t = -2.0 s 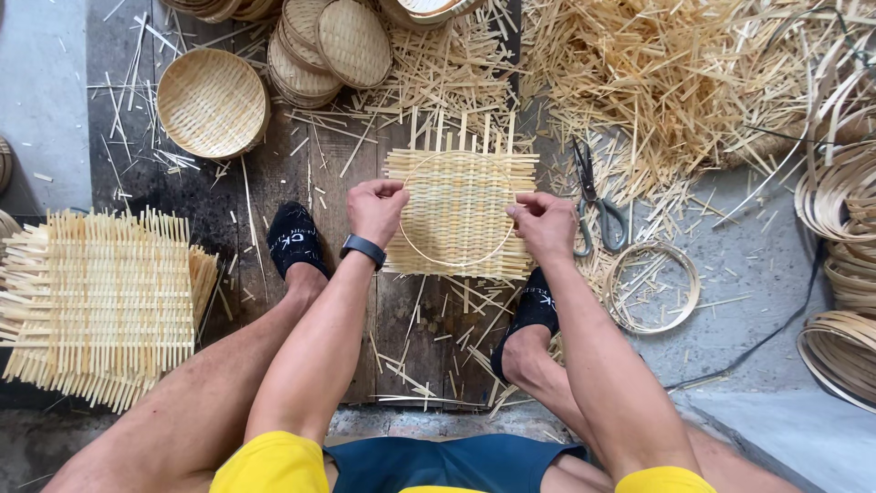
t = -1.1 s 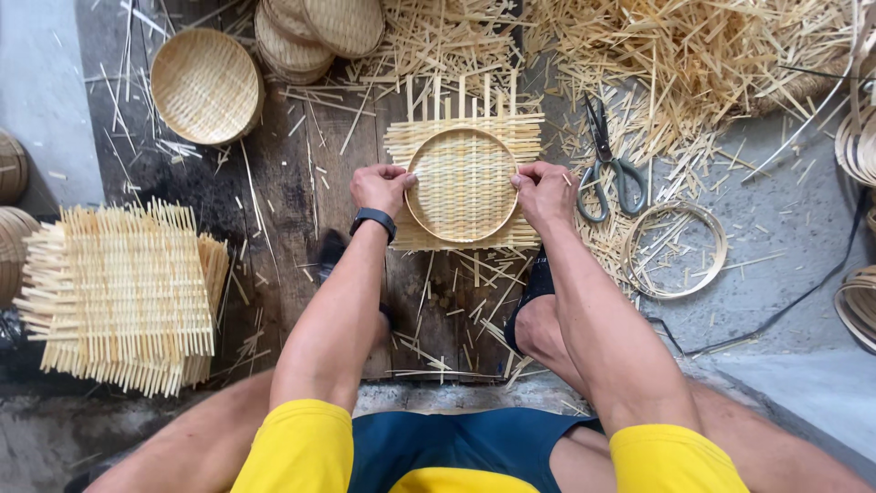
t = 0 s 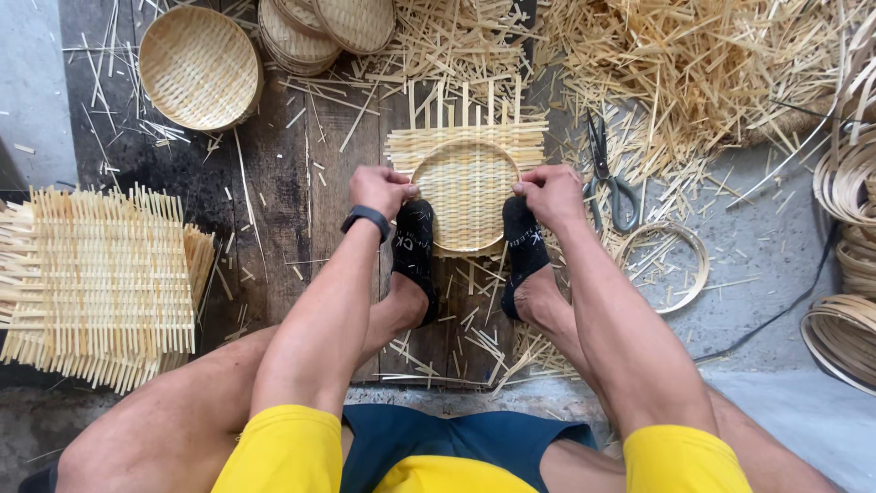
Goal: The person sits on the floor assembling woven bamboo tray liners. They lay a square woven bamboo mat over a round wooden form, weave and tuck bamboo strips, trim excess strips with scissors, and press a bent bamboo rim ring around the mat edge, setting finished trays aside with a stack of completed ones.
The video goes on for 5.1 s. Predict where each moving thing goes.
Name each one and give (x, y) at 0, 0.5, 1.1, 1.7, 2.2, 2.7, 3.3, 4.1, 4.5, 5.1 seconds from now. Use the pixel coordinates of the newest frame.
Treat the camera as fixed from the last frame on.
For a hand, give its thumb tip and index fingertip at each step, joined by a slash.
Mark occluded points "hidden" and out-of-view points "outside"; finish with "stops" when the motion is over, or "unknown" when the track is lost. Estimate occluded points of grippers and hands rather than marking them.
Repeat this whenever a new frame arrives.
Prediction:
woven bamboo mat / round tray liner: (467, 189) (483, 176) (472, 186) (482, 192) (483, 202) (490, 187) (484, 204) (488, 213) (483, 201) (474, 207)
thin bamboo rim ring: (465, 196) (479, 197) (472, 198) (478, 192) (468, 198) (475, 190) (473, 205) (478, 217) (476, 211) (471, 213)
round wooden form with knob: hidden hidden hidden hidden (466, 196) (476, 190) (475, 205) (481, 216) stops
large grey-handled scissors: (604, 177) (604, 177) (604, 177) (604, 177) (611, 184) (610, 213) (545, 208) (540, 192) (554, 195) (542, 197)
left hand: (413, 185)/(408, 180) (464, 150)/(465, 144) (467, 141)/(463, 148) (490, 169)/(469, 147) (441, 240)/(450, 231) (496, 221)/(491, 157) (503, 227)/(464, 168) (480, 247)/(503, 178) (507, 234)/(478, 169) (477, 254)/(503, 192)
right hand: (512, 184)/(520, 176) (448, 233)/(438, 185) (483, 143)/(481, 140) (658, 139)/(662, 141) (600, 226)/(624, 210) (581, 243)/(594, 239) (552, 234)/(578, 216) (550, 215)/(579, 200) (557, 219)/(587, 203) (567, 204)/(577, 210)

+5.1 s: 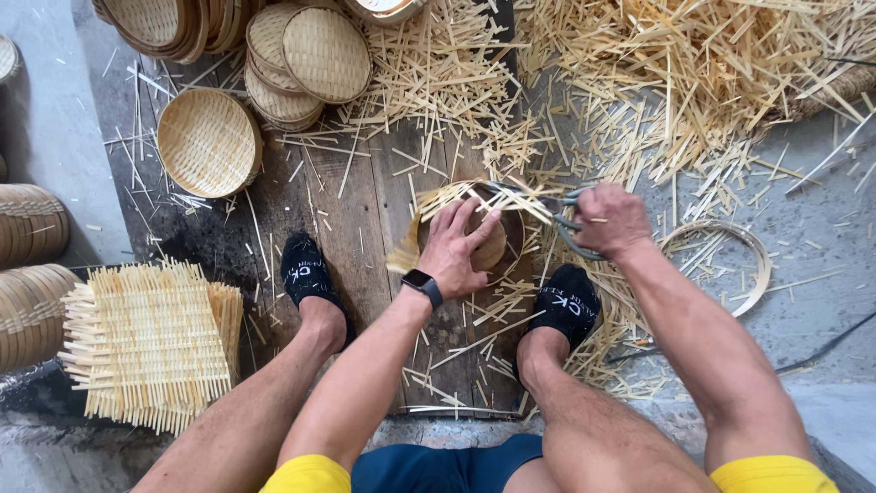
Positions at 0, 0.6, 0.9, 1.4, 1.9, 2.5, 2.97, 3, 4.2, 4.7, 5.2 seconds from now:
woven bamboo mat / round tray liner: (463, 236) (455, 227) (458, 223) (467, 225) (476, 228) (479, 235) (475, 232) (475, 229) (492, 235) (489, 236) (492, 226)
thin bamboo rim ring: (469, 236) (458, 229) (462, 227) (467, 228) (476, 229) (479, 235) (475, 232) (475, 229) (492, 235) (489, 236) (492, 226)
round wooden form with knob: (474, 237) (459, 229) (464, 229) (469, 229) (476, 232) (480, 238) (476, 235) (476, 231) (490, 238) (487, 237) (492, 227)
large grey-handled scissors: (550, 205) (547, 206) (543, 203) (554, 202) (557, 204) (543, 198) (622, 148) (638, 147) (663, 154) stops
left hand: (482, 276)/(499, 211) (500, 248)/(442, 194) (489, 259)/(471, 194) (494, 264)/(460, 190) (491, 265)/(486, 195) (470, 277)/(512, 223) (481, 272)/(497, 213) (490, 270)/(493, 206) (439, 197)/(430, 190) (442, 221)/(433, 220) (468, 263)/(471, 262)
right hand: (581, 208)/(594, 212) (574, 202)/(585, 196) (562, 205)/(588, 208) (589, 205)/(597, 204) (587, 213)/(602, 201) (563, 216)/(592, 194) (620, 188)/(647, 187) (626, 186)/(655, 183) (534, 248)/(541, 241) (536, 246)/(540, 248) (531, 255)/(532, 259)

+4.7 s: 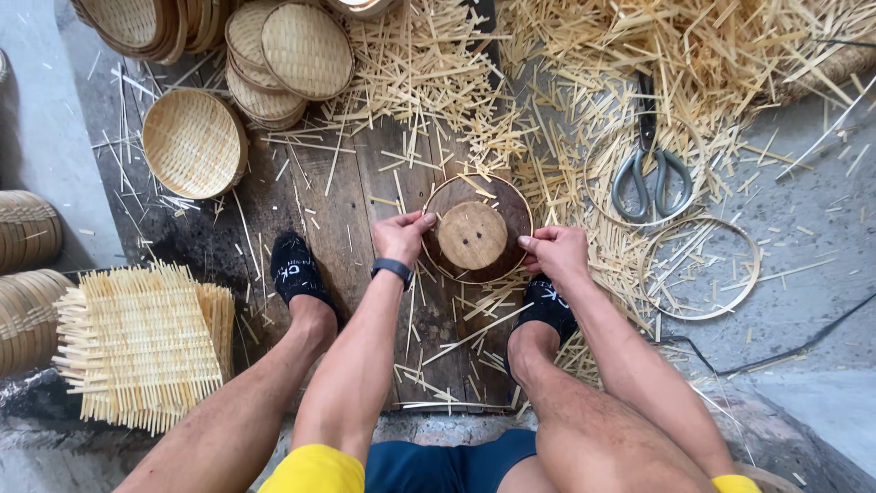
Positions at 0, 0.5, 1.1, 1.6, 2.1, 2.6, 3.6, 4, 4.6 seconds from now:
woven bamboo mat / round tray liner: (476, 229) (479, 219) (499, 219) (434, 211) (421, 196) (331, 148) (186, 128) (187, 127) (187, 143)
thin bamboo rim ring: (476, 229) (479, 219) (499, 219) (434, 211) (421, 196) (331, 148) (186, 128) (187, 127) (187, 143)
round wooden form with knob: (475, 230) (478, 221) (506, 240) (494, 233) (523, 230) (497, 229) (502, 223) (503, 225) (439, 197)
left hand: (429, 216)/(420, 215) (457, 257)/(460, 256) (491, 234)/(479, 194) (383, 168)/(402, 198) (371, 237)/(360, 211) (332, 217)/(347, 201) (235, 164)/(241, 154) (236, 164)/(244, 154) (237, 303)/(141, 282)
right hand: (523, 238)/(527, 240) (519, 247)/(521, 251) (482, 240)/(492, 220) (520, 249)/(496, 221) (572, 241)/(550, 226) (569, 236)/(549, 212) (582, 233)/(572, 208) (582, 236)/(570, 210) (491, 195)/(492, 177)

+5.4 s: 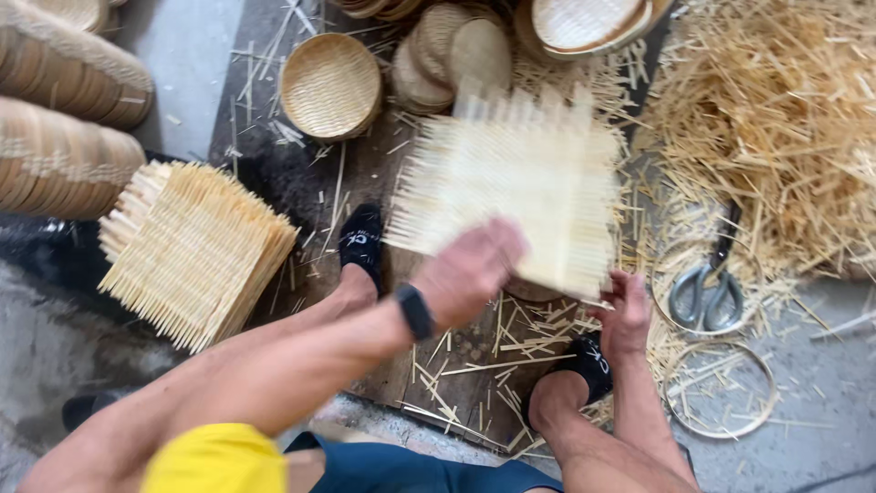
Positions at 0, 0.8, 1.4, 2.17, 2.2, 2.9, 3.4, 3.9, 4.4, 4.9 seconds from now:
woven bamboo mat / round tray liner: (506, 199) (544, 258) stops
thin bamboo rim ring: (708, 283) (708, 283) (701, 300) (611, 401) (610, 402) (593, 315) (574, 292) (553, 266) (535, 259) (535, 259)
left hand: (484, 263)/(521, 240) (482, 249)/(474, 233) (468, 225)/(433, 194) (604, 248)/(581, 306) (596, 250)/(575, 307) (556, 231)/(566, 253) (536, 204)/(528, 232) (503, 222)/(500, 220) (485, 235)/(480, 227) (487, 236)/(481, 228)
right hand: (640, 278)/(612, 271) (577, 283)/(591, 273) (728, 316)/(754, 324) (614, 314)/(611, 305) (610, 315)/(607, 306) (689, 294)/(650, 293) (673, 287)/(635, 280) (627, 265)/(632, 257) (591, 268)/(597, 264) (589, 269)/(596, 261)

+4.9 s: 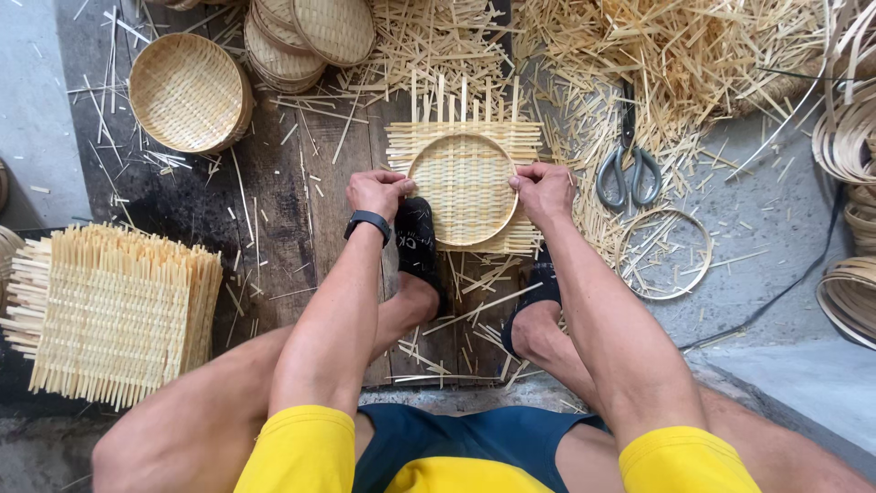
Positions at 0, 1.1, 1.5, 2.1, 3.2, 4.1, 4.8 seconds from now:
large grey-handled scissors: (627, 144) (627, 144) (627, 144) (627, 144) (626, 146) (574, 205) (537, 202)
woven bamboo mat / round tray liner: (463, 185) (481, 174) (482, 176) (466, 192) (472, 185) (466, 195) (468, 198)
left hand: (408, 183)/(401, 177) (461, 139)/(460, 135) (460, 146)/(460, 137) (459, 140)/(456, 148) (446, 241)/(456, 227) (480, 230)/(467, 158) (488, 227)/(475, 162)
right hand: (513, 180)/(517, 170) (449, 244)/(443, 175) (445, 243)/(443, 181) (475, 144)/(473, 140) (611, 183)/(632, 169) (542, 229)/(542, 232) (544, 218)/(569, 205)

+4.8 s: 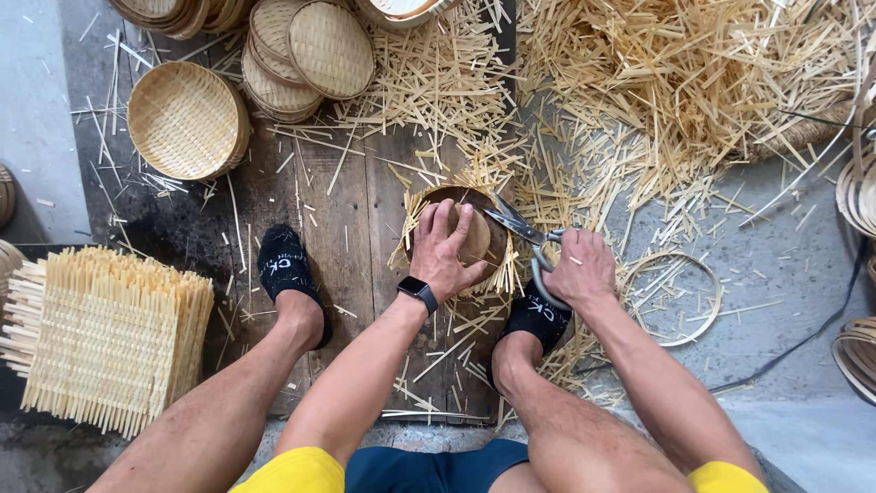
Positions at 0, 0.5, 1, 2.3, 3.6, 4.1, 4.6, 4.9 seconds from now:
large grey-handled scissors: (535, 240) (541, 227) (544, 227) (537, 215) (529, 217) (524, 217) (527, 217) (582, 188)
left hand: (481, 267)/(470, 203) (478, 268)/(475, 210) (483, 272)/(468, 209) (484, 257)/(451, 196) (479, 268)/(476, 207) (464, 286)/(492, 232) (474, 284)/(490, 224) (474, 248)/(462, 196)
right hand: (542, 258)/(568, 245) (561, 234)/(574, 230) (557, 234)/(577, 231) (555, 234)/(576, 215) (544, 237)/(567, 222) (557, 224)/(566, 220) (554, 227)/(568, 219) (571, 223)/(606, 214)

